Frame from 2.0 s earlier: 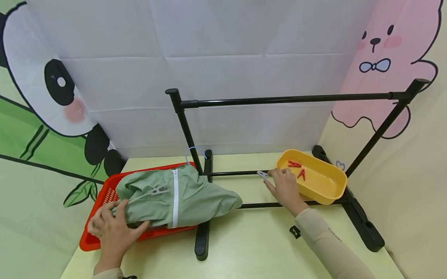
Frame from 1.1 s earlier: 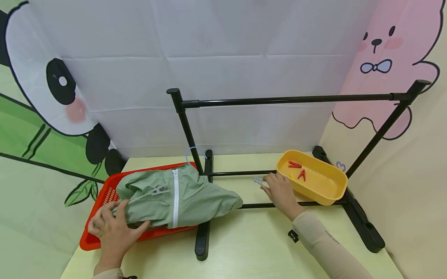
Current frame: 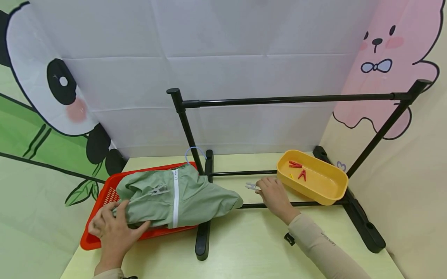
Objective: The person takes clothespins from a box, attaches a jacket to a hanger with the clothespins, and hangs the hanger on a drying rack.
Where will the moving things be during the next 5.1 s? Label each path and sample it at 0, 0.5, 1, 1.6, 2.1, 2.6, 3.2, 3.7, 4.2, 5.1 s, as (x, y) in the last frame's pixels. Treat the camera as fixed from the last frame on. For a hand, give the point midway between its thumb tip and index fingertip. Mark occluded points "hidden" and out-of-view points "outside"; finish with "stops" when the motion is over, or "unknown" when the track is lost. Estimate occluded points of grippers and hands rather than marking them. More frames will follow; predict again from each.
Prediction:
gray clothespin: (251, 187) (247, 189) (242, 191) (238, 192) (234, 192) (232, 193) (231, 192) (229, 192) (227, 191) (226, 190)
right hand: (249, 188) (245, 192) (241, 193) (236, 194) (233, 194) (231, 195) (230, 193) (228, 193) (225, 192) (223, 192)

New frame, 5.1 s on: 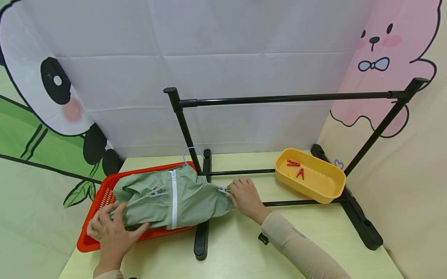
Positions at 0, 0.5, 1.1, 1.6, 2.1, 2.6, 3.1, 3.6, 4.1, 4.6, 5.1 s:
right hand: (222, 192) (221, 192) (221, 192) (220, 191) (219, 193) (221, 194) (223, 197) (221, 202) (221, 200) stops

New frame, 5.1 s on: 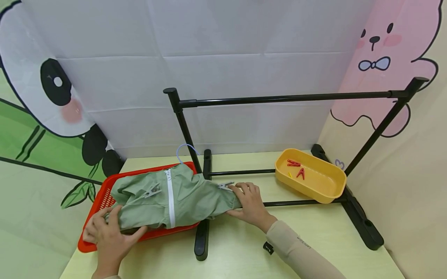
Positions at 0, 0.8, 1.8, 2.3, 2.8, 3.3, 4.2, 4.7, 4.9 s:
green and white jacket: (174, 198) (176, 197) (180, 195) (183, 194) stops
light blue hanger: (182, 150) (182, 147) (186, 144) (189, 143) (192, 143) stops
gray clothespin: (226, 186) (228, 183) (233, 179) (236, 178) stops
gray clothespin: (152, 191) (152, 189) (156, 185) (159, 184) (162, 184) stops
left hand: (127, 215) (128, 214) (133, 211) (136, 209) (138, 209) stops
right hand: (221, 198) (223, 197) (226, 195) (229, 196) (231, 197) (231, 198) (230, 198) (234, 190) (231, 193)

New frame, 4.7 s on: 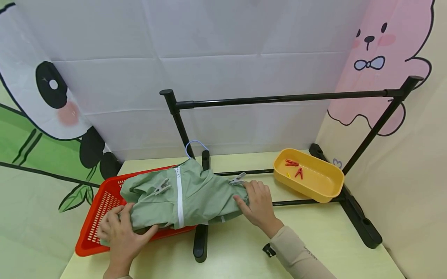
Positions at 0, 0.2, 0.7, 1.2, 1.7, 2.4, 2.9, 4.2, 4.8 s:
green and white jacket: (184, 195) (184, 195) (184, 195) (185, 195) (189, 194) (194, 192) (199, 190) (208, 187) (213, 187)
light blue hanger: (191, 145) (191, 144) (191, 145) (194, 145) (200, 143) (208, 139) (218, 136) (234, 137) (239, 141)
gray clothespin: (237, 179) (237, 179) (237, 179) (240, 180) (245, 179) (253, 179) (259, 178) (267, 180) (271, 184)
gray clothespin: (162, 187) (162, 186) (162, 187) (164, 185) (168, 180) (175, 175) (184, 169) (200, 160) (205, 159)
left hand: (139, 212) (139, 212) (140, 213) (132, 209) (132, 208) (139, 208) (145, 205) (167, 204) (174, 202)
right hand: (232, 190) (230, 194) (231, 197) (233, 198) (237, 196) (242, 195) (248, 194) (255, 194) (258, 198)

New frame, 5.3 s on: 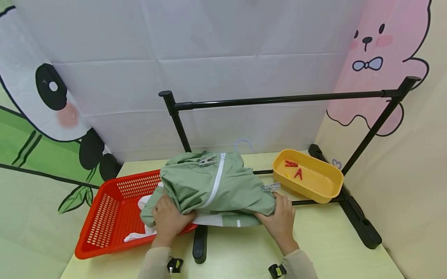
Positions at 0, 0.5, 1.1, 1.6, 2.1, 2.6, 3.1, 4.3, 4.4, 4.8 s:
green and white jacket: (214, 190) (215, 193) (215, 194) (217, 193) (220, 189) (225, 186) (229, 183) (242, 176) (243, 175) (250, 174)
light blue hanger: (240, 143) (241, 147) (241, 149) (246, 149) (252, 146) (255, 144) hidden (286, 127) (286, 126) (296, 121)
gray clothespin: (271, 188) (271, 191) (271, 193) (272, 193) (278, 191) (282, 187) (287, 183) (305, 180) (306, 181) (314, 179)
gray clothespin: (207, 161) (209, 163) (210, 163) (216, 159) (223, 153) (227, 148) (232, 142) (250, 134) (251, 134) (256, 132)
left hand: (174, 198) (177, 203) (177, 204) (175, 199) (179, 191) (184, 189) (191, 184) (210, 171) (209, 171) (215, 170)
right hand: (258, 201) (258, 205) (257, 206) (258, 206) (262, 203) (267, 200) (270, 196) (295, 188) (295, 188) (304, 186)

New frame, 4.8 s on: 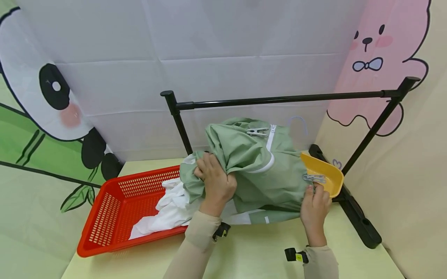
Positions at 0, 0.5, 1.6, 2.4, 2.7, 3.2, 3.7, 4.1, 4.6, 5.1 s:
green and white jacket: (251, 173) (262, 173) (283, 173) (296, 175) (298, 176) (300, 178) (302, 182) (302, 184) (299, 185) (299, 186)
light blue hanger: (297, 121) (308, 117) (336, 106) (348, 98) (349, 98) (346, 100) (339, 106) (335, 109) (328, 113) (329, 114)
gray clothespin: (314, 178) (326, 177) (357, 172) (374, 170) (376, 171) (377, 171) (370, 173) (367, 175) (359, 175) (359, 176)
gray clothespin: (257, 132) (265, 131) (285, 125) (291, 125) (291, 125) (291, 128) (290, 132) (289, 136) (285, 139) (285, 140)
left hand: (216, 169) (228, 165) (248, 161) (254, 161) (256, 161) (261, 166) (270, 178) (269, 187) (256, 193) (248, 195)
right hand: (304, 185) (315, 185) (347, 179) (363, 175) (366, 177) (367, 179) (364, 181) (360, 182) (354, 182) (353, 182)

